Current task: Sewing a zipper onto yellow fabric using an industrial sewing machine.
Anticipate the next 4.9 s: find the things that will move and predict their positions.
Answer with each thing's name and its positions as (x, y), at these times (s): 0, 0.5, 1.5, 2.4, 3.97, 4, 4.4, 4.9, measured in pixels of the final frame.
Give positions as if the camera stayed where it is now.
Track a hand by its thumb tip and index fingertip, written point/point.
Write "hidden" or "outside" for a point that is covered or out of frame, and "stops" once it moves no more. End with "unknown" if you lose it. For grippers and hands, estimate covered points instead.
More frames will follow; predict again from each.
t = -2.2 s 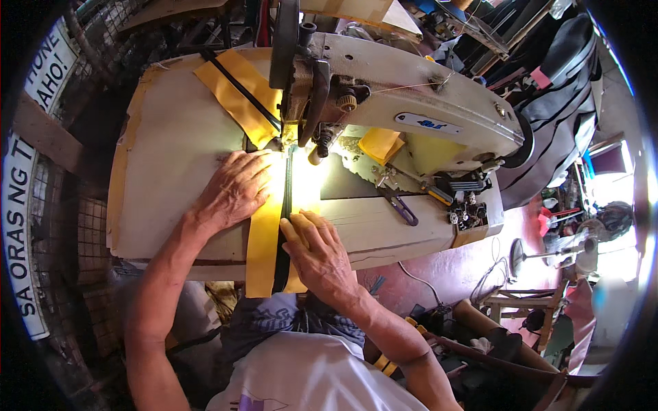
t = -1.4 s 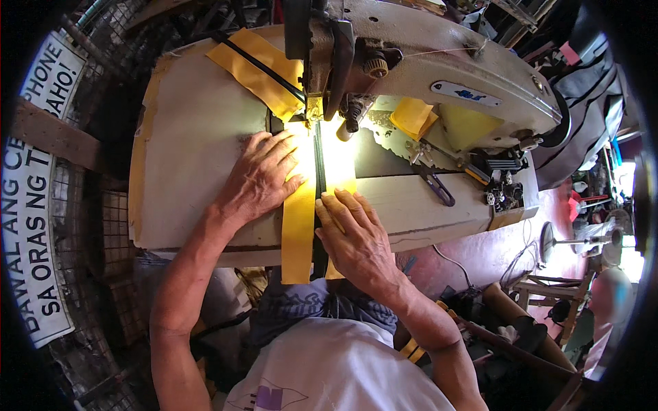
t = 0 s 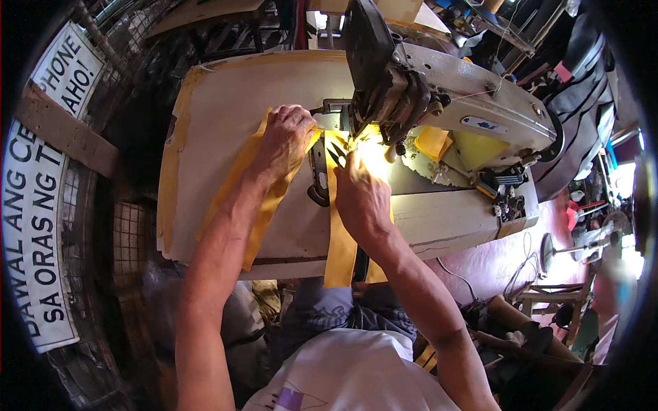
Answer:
yellow fabric panel with black zipper: (257, 185) (255, 186) (381, 273) (436, 345) (455, 327) stops
purple thread snips: (340, 156) (331, 138) (455, 198) stops
left hand: (315, 131)/(314, 124) (311, 131)/(312, 122) (278, 270)/(254, 217) (318, 264)/(328, 247) (323, 261)/(350, 235) (323, 262)/(349, 235) (322, 263)/(349, 236) (346, 201)/(354, 182)
right hand: (340, 174)/(349, 165) (324, 145)/(331, 151) (344, 333)/(368, 268) (437, 349)/(448, 345) (363, 263)/(362, 244) (363, 262)/(362, 244) (363, 261)/(363, 242) (367, 268)/(362, 245)

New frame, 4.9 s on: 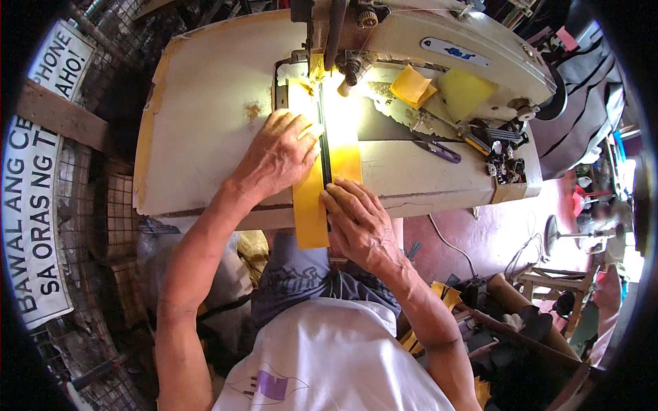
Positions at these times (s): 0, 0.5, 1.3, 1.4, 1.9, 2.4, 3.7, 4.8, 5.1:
yellow fabric panel with black zipper: (326, 159) (325, 150) (323, 127) (322, 121) (319, 108) (322, 114) stops
left hand: (311, 148)/(319, 129) (317, 162)/(320, 136) (315, 155)/(316, 131) (313, 150)/(315, 128) (308, 147)/(316, 126) (308, 179)/(310, 155) (304, 178)/(318, 162) (307, 178)/(317, 159) (308, 182)/(314, 166)
right hand: (335, 222)/(327, 195) (339, 223)/(329, 195) (334, 189)/(325, 164) (334, 183)/(325, 158) (331, 170)/(323, 139) (333, 197)/(331, 178) (334, 204)/(329, 175) (332, 194)/(329, 171) (335, 201)/(329, 178)

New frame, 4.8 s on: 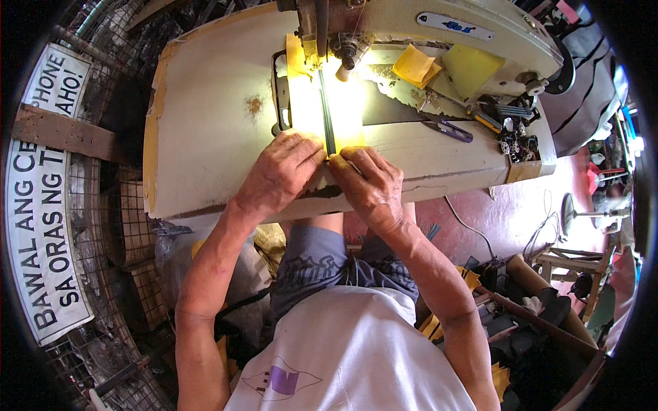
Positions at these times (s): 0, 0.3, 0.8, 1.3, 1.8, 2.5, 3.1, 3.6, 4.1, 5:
yellow fabric panel with black zipper: (325, 101) (325, 103) (325, 103) (325, 103) (325, 103) (323, 98) (315, 84) (297, 52) (296, 46) (295, 44)
black sewing machine handwheel: (563, 72) (563, 72) (563, 72) (563, 72) (563, 72) (563, 72) (563, 72) (563, 72) (563, 72) (577, 83)
left hand: (314, 167)/(323, 148) (316, 171)/(321, 155) (314, 178)/(317, 163) (310, 178)/(320, 158) (311, 182)/(323, 160) (330, 209)/(321, 167) (333, 182)/(316, 134) (325, 142)/(312, 99) (324, 132)/(309, 95) (322, 128)/(310, 92)
right hand: (341, 182)/(337, 159) (346, 189)/(337, 166) (342, 181)/(338, 164) (339, 191)/(333, 167) (340, 192)/(335, 167) (341, 200)/(337, 168) (333, 172)/(333, 137) (324, 136)/(325, 103) (326, 135)/(325, 97) (573, 65)/(570, 55)

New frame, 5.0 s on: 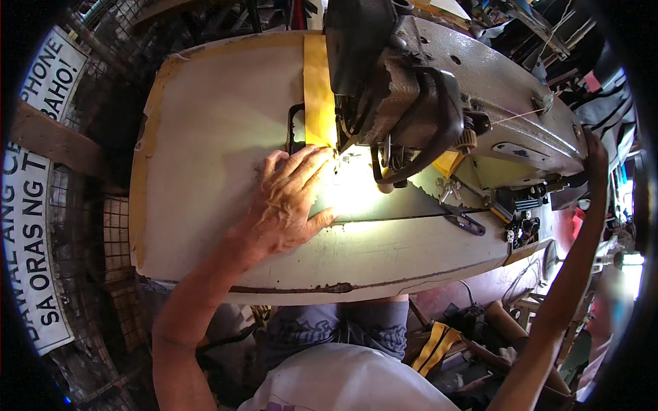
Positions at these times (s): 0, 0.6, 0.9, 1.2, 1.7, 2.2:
yellow fabric panel with black zipper: (321, 101) (320, 103) (315, 108) (251, 144) (282, 97) (244, 192)
left hand: (338, 210)/(330, 164) (322, 192)/(327, 155) (314, 130)/(318, 104) (272, 178)/(265, 146) (305, 156)/(318, 143) (316, 195)/(323, 173)
right hand: (586, 143)/(586, 131) (588, 165)/(594, 150) (587, 165)/(594, 152) (586, 160)/(590, 151) (591, 154)/(587, 150) (589, 152)/(586, 149)

